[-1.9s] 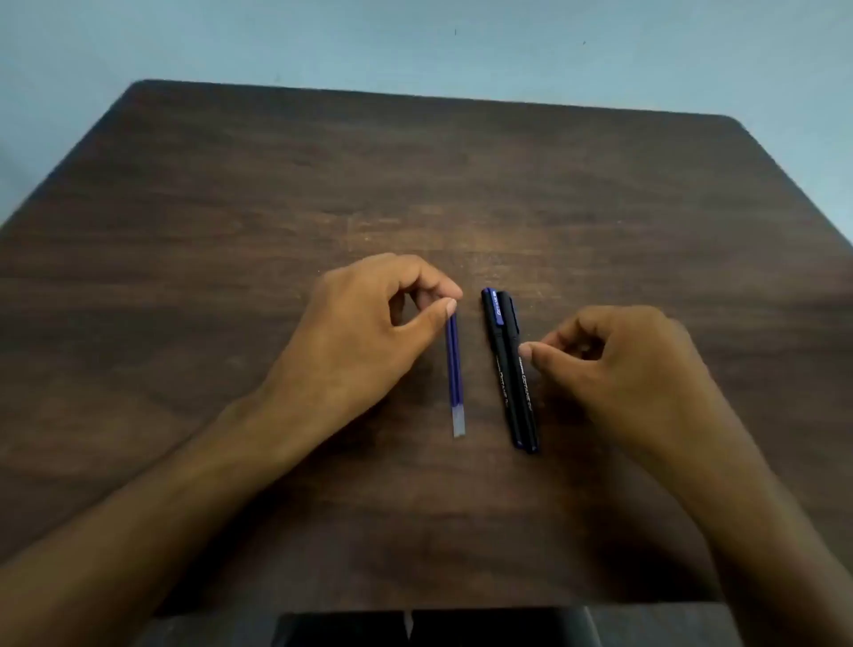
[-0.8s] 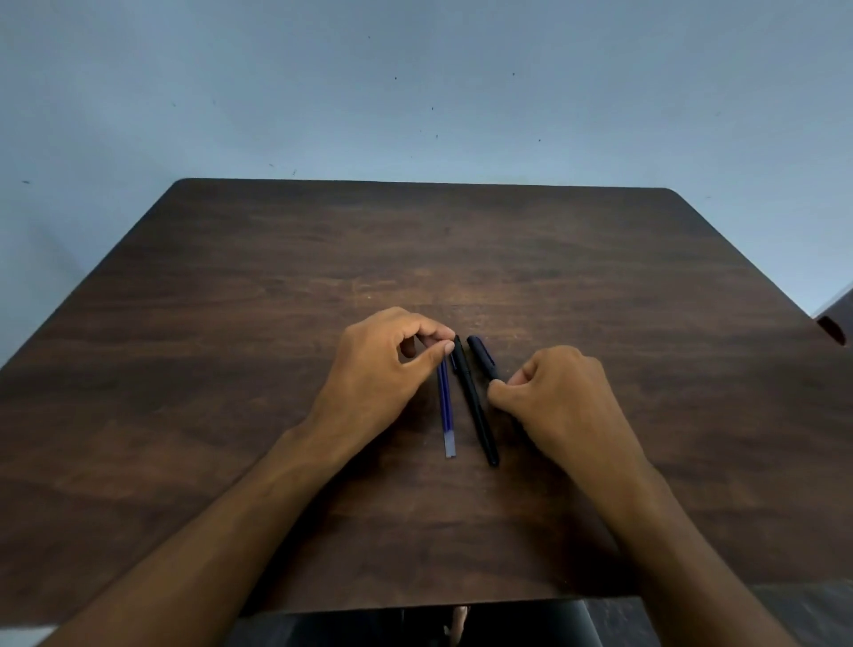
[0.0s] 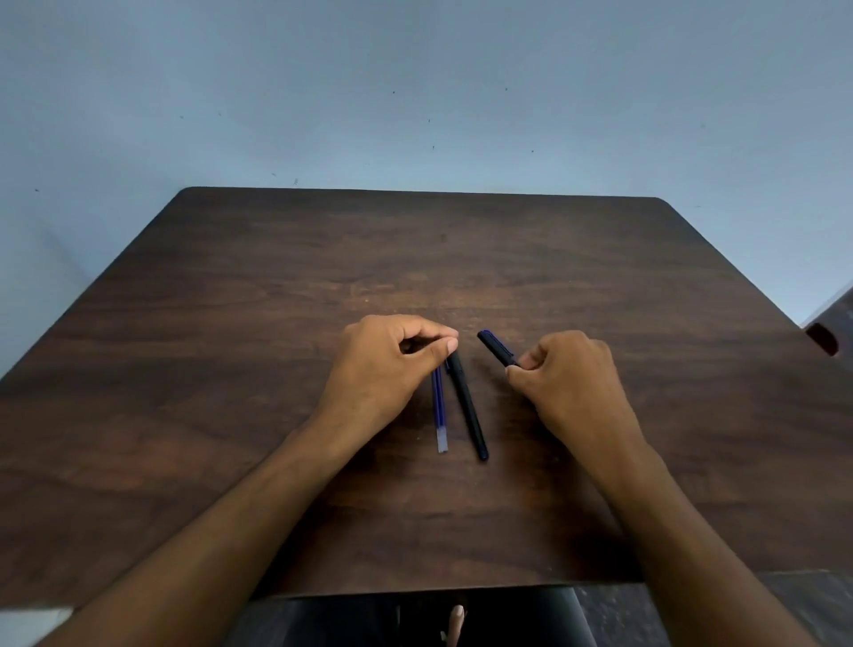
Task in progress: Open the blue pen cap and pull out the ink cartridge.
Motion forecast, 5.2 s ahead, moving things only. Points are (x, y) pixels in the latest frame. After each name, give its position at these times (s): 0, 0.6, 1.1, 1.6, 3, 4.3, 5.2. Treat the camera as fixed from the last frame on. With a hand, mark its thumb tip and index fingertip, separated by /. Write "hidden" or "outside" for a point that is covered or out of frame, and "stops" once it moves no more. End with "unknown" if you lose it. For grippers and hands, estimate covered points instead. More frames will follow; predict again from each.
black pen barrel: (518, 367) (494, 357) (484, 356) (483, 357) (481, 372) (481, 358) (479, 357)
black pen cap with blue clip: (494, 345) (424, 336) (410, 329) (395, 324) hidden hidden hidden
black and blue pen grip tip: hidden hidden hidden (427, 337) (418, 348) (415, 320) (417, 323)
left hand: (452, 340)/(455, 328) (437, 332)/(437, 333) (420, 326)/(424, 327) (406, 322)/(410, 308) (400, 346)/(369, 339) (426, 304)/(415, 316) (416, 321)/(418, 308)
right hand: (509, 366)/(515, 381) (449, 349)/(449, 351) (436, 334)/(447, 355) (444, 346)/(432, 325) (445, 364)/(434, 333) (442, 345)/(434, 356) (443, 344)/(437, 356)

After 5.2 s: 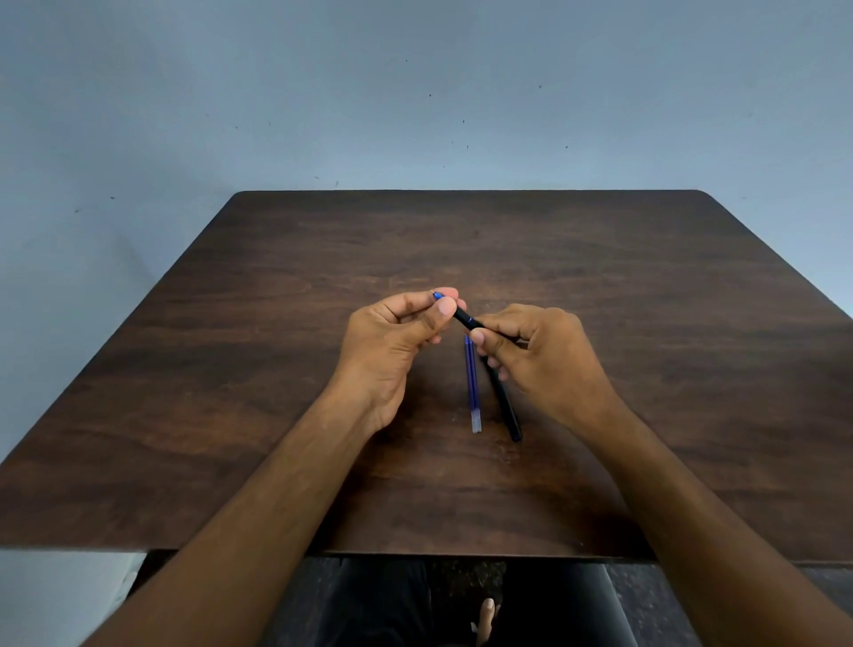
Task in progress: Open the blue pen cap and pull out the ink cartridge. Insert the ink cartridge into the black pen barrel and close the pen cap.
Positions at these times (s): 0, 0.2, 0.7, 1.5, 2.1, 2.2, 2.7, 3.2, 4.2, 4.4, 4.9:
black and blue pen grip tip: (454, 310) (449, 309) (446, 311) (447, 309) (448, 307) (444, 308) (445, 309) (434, 311) (404, 310) (409, 345) (424, 364)
left hand: (454, 307)/(455, 296) (457, 302)/(450, 309) (456, 309)/(446, 319) (451, 319)/(456, 298) (445, 312)/(455, 292) (445, 312)/(456, 298) (446, 315)/(455, 293) (444, 300)/(437, 313) (414, 293)/(411, 302) (430, 345)/(410, 339) (443, 372)/(412, 367)
right hand: (479, 331)/(473, 341) (475, 332)/(467, 335) (472, 333)/(463, 325) (474, 332)/(463, 322) (473, 331)/(463, 312) (472, 331)/(462, 313) (471, 332)/(460, 320) (467, 337)/(457, 322) (481, 332)/(466, 324) stops

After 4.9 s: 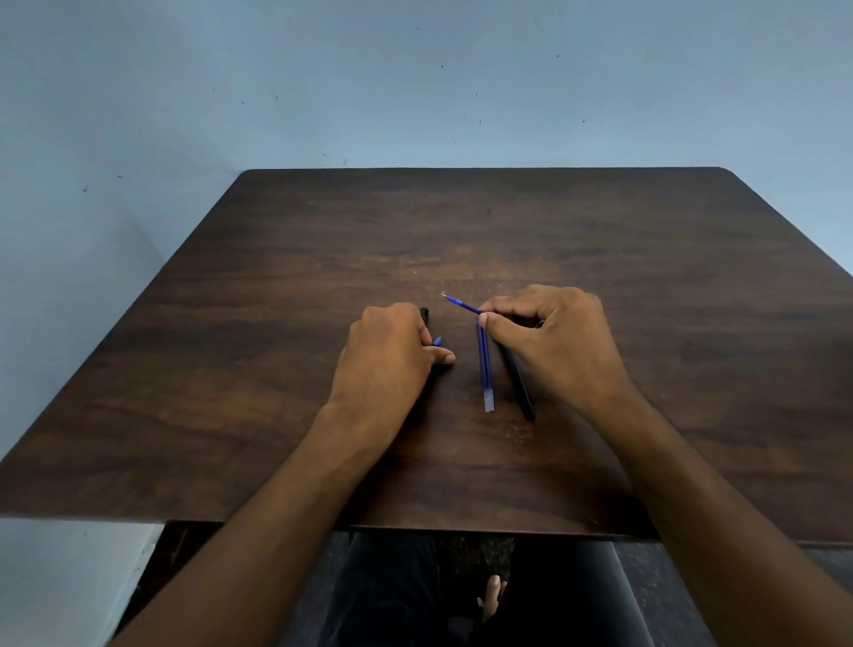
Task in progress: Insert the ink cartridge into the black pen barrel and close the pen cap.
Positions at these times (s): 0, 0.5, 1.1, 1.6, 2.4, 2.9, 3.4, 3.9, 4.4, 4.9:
black pen barrel: (526, 321) (524, 319) (519, 324) (527, 328) (505, 324) (506, 325) (514, 344) (470, 330) (464, 324) (444, 337)
black and blue pen grip tip: (436, 343) (427, 359) stops
blue ink cartridge: (469, 307) (467, 304) (458, 302) (408, 269) (363, 357) (359, 364) hidden hidden hidden hidden
left hand: (455, 351)/(424, 346) (465, 311)/(442, 321) (438, 282)/(439, 292) (391, 229)/(393, 240) (381, 314)/(364, 329) (384, 319)/(366, 330) (439, 302)/(422, 305) (489, 315)/(483, 292) (468, 336)/(466, 313) (443, 349)/(441, 322)
right hand: (489, 315)/(479, 306) (486, 310)/(477, 301) (478, 317)/(475, 299) (487, 319)/(483, 301) (468, 315)/(462, 303) (468, 317)/(462, 303) (478, 303)/(472, 304) (501, 290)/(500, 294) (505, 320)/(502, 323) (489, 348)/(509, 353)

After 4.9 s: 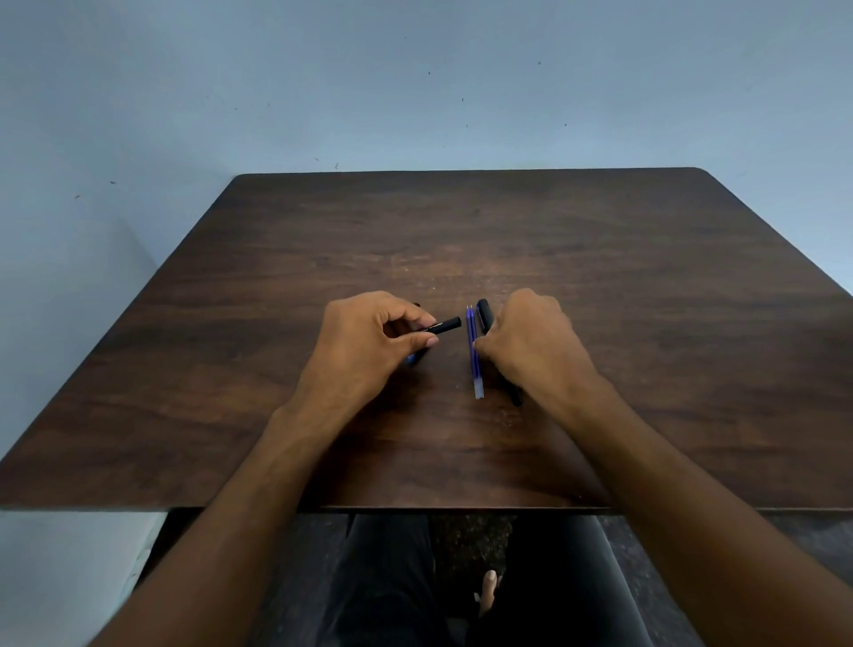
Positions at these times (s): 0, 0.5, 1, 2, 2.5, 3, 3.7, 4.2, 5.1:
black pen barrel: (436, 330) (432, 328) (430, 328) (442, 324) (439, 322) (433, 323) (428, 323) (412, 324) (370, 317)
black and blue pen grip tip: (417, 356) (417, 356) (417, 356) (417, 356) (417, 356) (417, 356) (417, 356) (417, 356) (464, 319)
blue ink cartridge: (472, 351) (469, 343) (467, 338) (515, 266) (495, 278) (471, 299) (469, 304) (455, 303) (414, 302)
left hand: (435, 340)/(432, 315) (432, 340)/(429, 315) (430, 342)/(428, 317) (444, 337)/(438, 313) (444, 333)/(437, 310) (437, 335)/(430, 311) (431, 334)/(424, 313) (422, 332)/(417, 314) (374, 323)/(378, 296)
right hand: (479, 340)/(498, 343) (468, 344)/(486, 337) (463, 345)/(488, 338) (510, 272)/(507, 282) (487, 287)/(484, 297) (484, 288)/(483, 298) (490, 289)/(491, 299) (474, 288)/(475, 303) (424, 342)/(413, 339)

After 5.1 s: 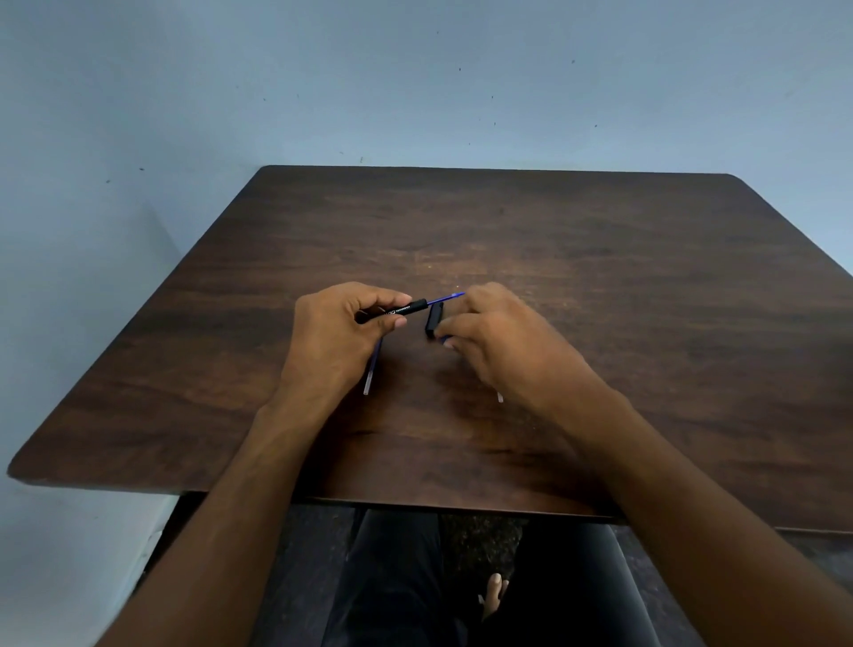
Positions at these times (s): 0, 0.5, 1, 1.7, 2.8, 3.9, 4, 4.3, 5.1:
black pen barrel: (395, 312) (405, 309) (410, 311) (426, 314) (425, 315) (429, 315) (428, 314) (421, 316) (421, 318)
black and blue pen grip tip: (495, 316) (523, 296) (522, 296) (492, 305) (482, 309) (487, 310) (486, 308) (477, 309) (476, 310)
blue ink cartridge: (441, 299) (456, 299) (462, 302) hidden hidden hidden hidden hidden hidden
left hand: (399, 318)/(404, 291) (412, 317)/(417, 291) (418, 320)/(424, 293) (434, 322)/(441, 298) (433, 326)/(438, 301) (436, 325)/(444, 301) (435, 325)/(442, 302) (427, 325)/(435, 300) (427, 328)/(433, 303)
right hand: (449, 339)/(437, 336) (515, 294)/(502, 284) (512, 294)/(496, 287) (482, 316)/(480, 291) (490, 281)/(489, 297) (501, 287)/(508, 324) (500, 280)/(507, 328) (487, 303)/(489, 306) (489, 299)/(493, 315)

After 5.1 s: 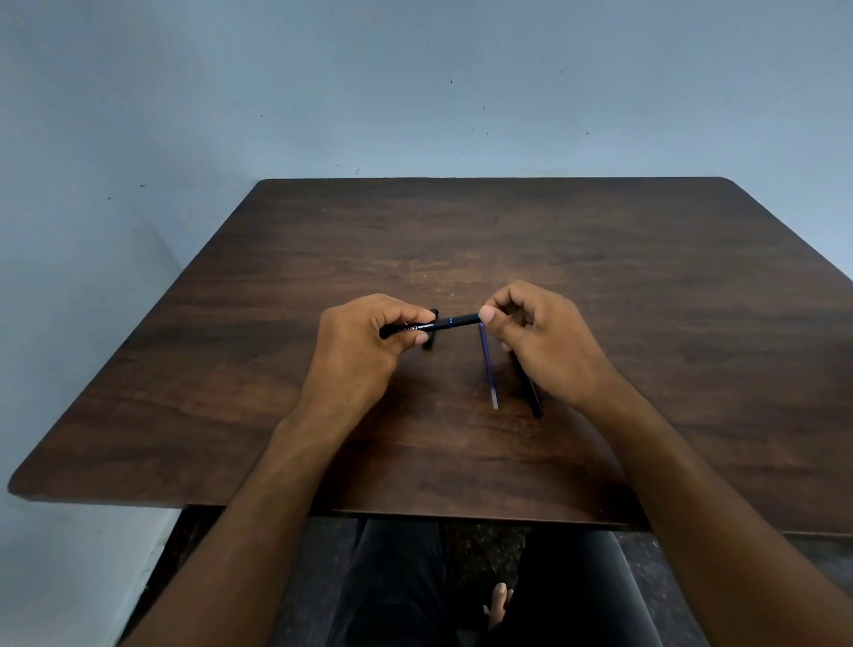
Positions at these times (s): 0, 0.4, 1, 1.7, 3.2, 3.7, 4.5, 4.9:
black pen barrel: (414, 327) (410, 328) (411, 328) (404, 327) (395, 319) (402, 322) (412, 321) (412, 320)
black pen cap with blue clip: (431, 334) (431, 334) (431, 334) (431, 334) (498, 293) (500, 300) (467, 297) (465, 301)
black and blue pen grip tip: (468, 319) (463, 321) (465, 319) (455, 320) (448, 303) (453, 308) hidden hidden
left hand: (421, 337)/(426, 312) (418, 337)/(423, 312) (419, 338)/(427, 310) (409, 335)/(418, 310) (397, 322)/(405, 298) (402, 327)/(411, 302) (424, 324)/(430, 300) (416, 324)/(421, 299)
right hand: (482, 307)/(485, 323) (472, 317)/(475, 323) (477, 315)/(485, 330) (466, 311)/(476, 338) (495, 301)/(491, 289) (492, 303)/(482, 283) (488, 287)/(494, 273) (486, 296)/(487, 289)

